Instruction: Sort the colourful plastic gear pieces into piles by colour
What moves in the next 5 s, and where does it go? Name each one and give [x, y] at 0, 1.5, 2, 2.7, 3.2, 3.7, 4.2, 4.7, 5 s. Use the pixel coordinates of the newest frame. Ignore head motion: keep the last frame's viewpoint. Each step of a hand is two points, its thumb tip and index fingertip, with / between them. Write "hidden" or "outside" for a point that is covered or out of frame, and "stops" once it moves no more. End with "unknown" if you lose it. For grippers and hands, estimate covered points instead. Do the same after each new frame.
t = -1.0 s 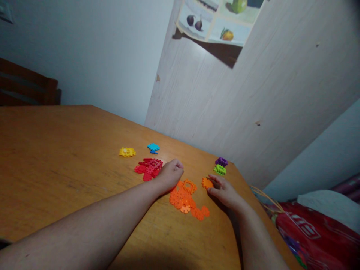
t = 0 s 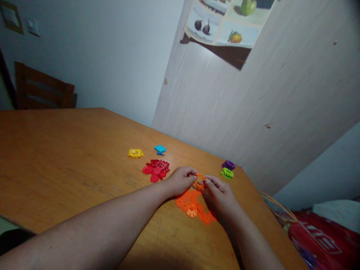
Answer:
orange toothed frame piece: [200, 181] [215, 184] stops
light orange gear disc: [192, 212] [192, 212] [192, 212] [192, 212] [192, 212] [192, 212] [191, 203] [203, 194] [218, 196]
left hand: [195, 179]/[199, 181] [192, 172]/[192, 171] [191, 173]/[192, 171] [191, 173]/[192, 171] [190, 167]/[191, 169] [190, 169]/[190, 171] [190, 172]/[190, 173] stops
right hand: [207, 181]/[200, 179] [217, 190]/[217, 183] [216, 191]/[216, 184] [218, 192]/[216, 183] [215, 190]/[215, 192] [193, 221]/[191, 209] [196, 199]/[197, 208] [207, 188]/[205, 194] [217, 191]/[222, 198]

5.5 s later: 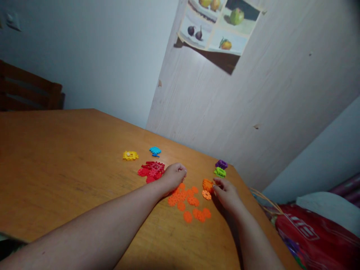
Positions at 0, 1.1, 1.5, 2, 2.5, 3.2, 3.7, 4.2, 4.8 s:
orange toothed block piece: [208, 187] [208, 187] [208, 187] [208, 187] [206, 186] [210, 186] [221, 183] stops
orange toothed frame piece: [208, 184] [208, 184] [208, 184] [208, 184] [207, 183] [210, 183] [221, 181] stops
right hand: [214, 186]/[212, 182] [212, 189]/[209, 188] [210, 189]/[210, 177] [214, 190]/[209, 173] [213, 194]/[205, 175] [215, 194]/[211, 186] [224, 189]/[221, 183] [225, 188]/[218, 178] [227, 184]/[224, 179]

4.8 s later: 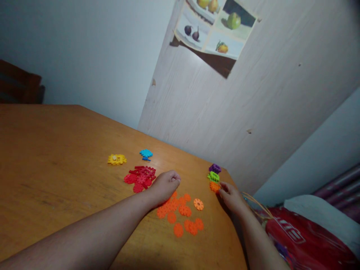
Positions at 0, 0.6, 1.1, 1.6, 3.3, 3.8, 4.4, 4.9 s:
orange gear disc: [199, 224] [199, 224] [199, 224] [199, 224] [199, 224] [199, 221] [216, 197] [213, 196]
right hand: [220, 190]/[218, 184] [219, 190]/[216, 186] [223, 187]/[222, 183] [216, 184]/[216, 187] [211, 203]/[212, 202] [201, 228]/[201, 219] [218, 197]/[220, 195] [218, 196]/[218, 194]

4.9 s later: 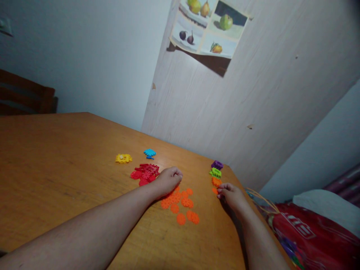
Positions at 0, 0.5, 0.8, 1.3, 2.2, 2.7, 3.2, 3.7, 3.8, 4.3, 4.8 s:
orange gear disc: hidden hidden [188, 203] [187, 203] [214, 188] [214, 190] hidden hidden hidden hidden hidden
orange gear disc: hidden hidden hidden hidden [189, 192] [189, 192] [189, 192] [191, 193] [191, 195] [213, 185] [213, 189]
right hand: [220, 190]/[220, 188] [214, 193]/[213, 191] [201, 199]/[203, 199] [189, 207]/[189, 202] [215, 191]/[217, 192] [214, 192]/[215, 193] unknown

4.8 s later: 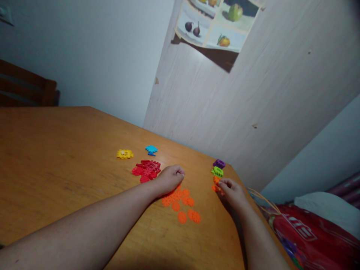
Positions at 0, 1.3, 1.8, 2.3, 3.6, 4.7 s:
orange gear disc: [191, 202] [191, 202] [198, 197] [216, 188] hidden hidden
orange gear discs: [195, 216] [195, 216] [195, 216] [195, 216] [200, 206] [201, 209]
left hand: [182, 177]/[183, 178] [182, 177]/[183, 178] [183, 177]/[183, 178] [183, 177]/[183, 178] [191, 169]/[190, 178] [192, 176]/[189, 180]
right hand: [219, 183]/[220, 185] [196, 201]/[196, 198] [199, 200]/[201, 197] [216, 189]/[220, 190] [204, 207]/[201, 203] [205, 217]/[203, 209]

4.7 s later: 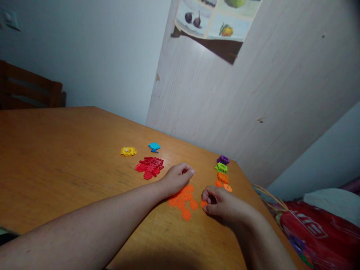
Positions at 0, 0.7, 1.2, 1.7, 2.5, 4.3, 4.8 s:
orange gear discs: [204, 204] [199, 184] [223, 179] [219, 184] [218, 183] hidden hidden
orange gear disc: hidden hidden hidden hidden hidden [198, 181] [205, 181]
left hand: [194, 172]/[192, 176] [196, 186]/[196, 182] [189, 171]/[188, 170] [189, 166]/[187, 173] [189, 163]/[190, 172] [193, 179]/[192, 173] [192, 175]/[189, 171]
right hand: [208, 212]/[207, 204] [198, 187]/[199, 185] [222, 181]/[222, 178] [219, 184]/[220, 184] [217, 184]/[218, 184] [200, 185]/[200, 179] unknown

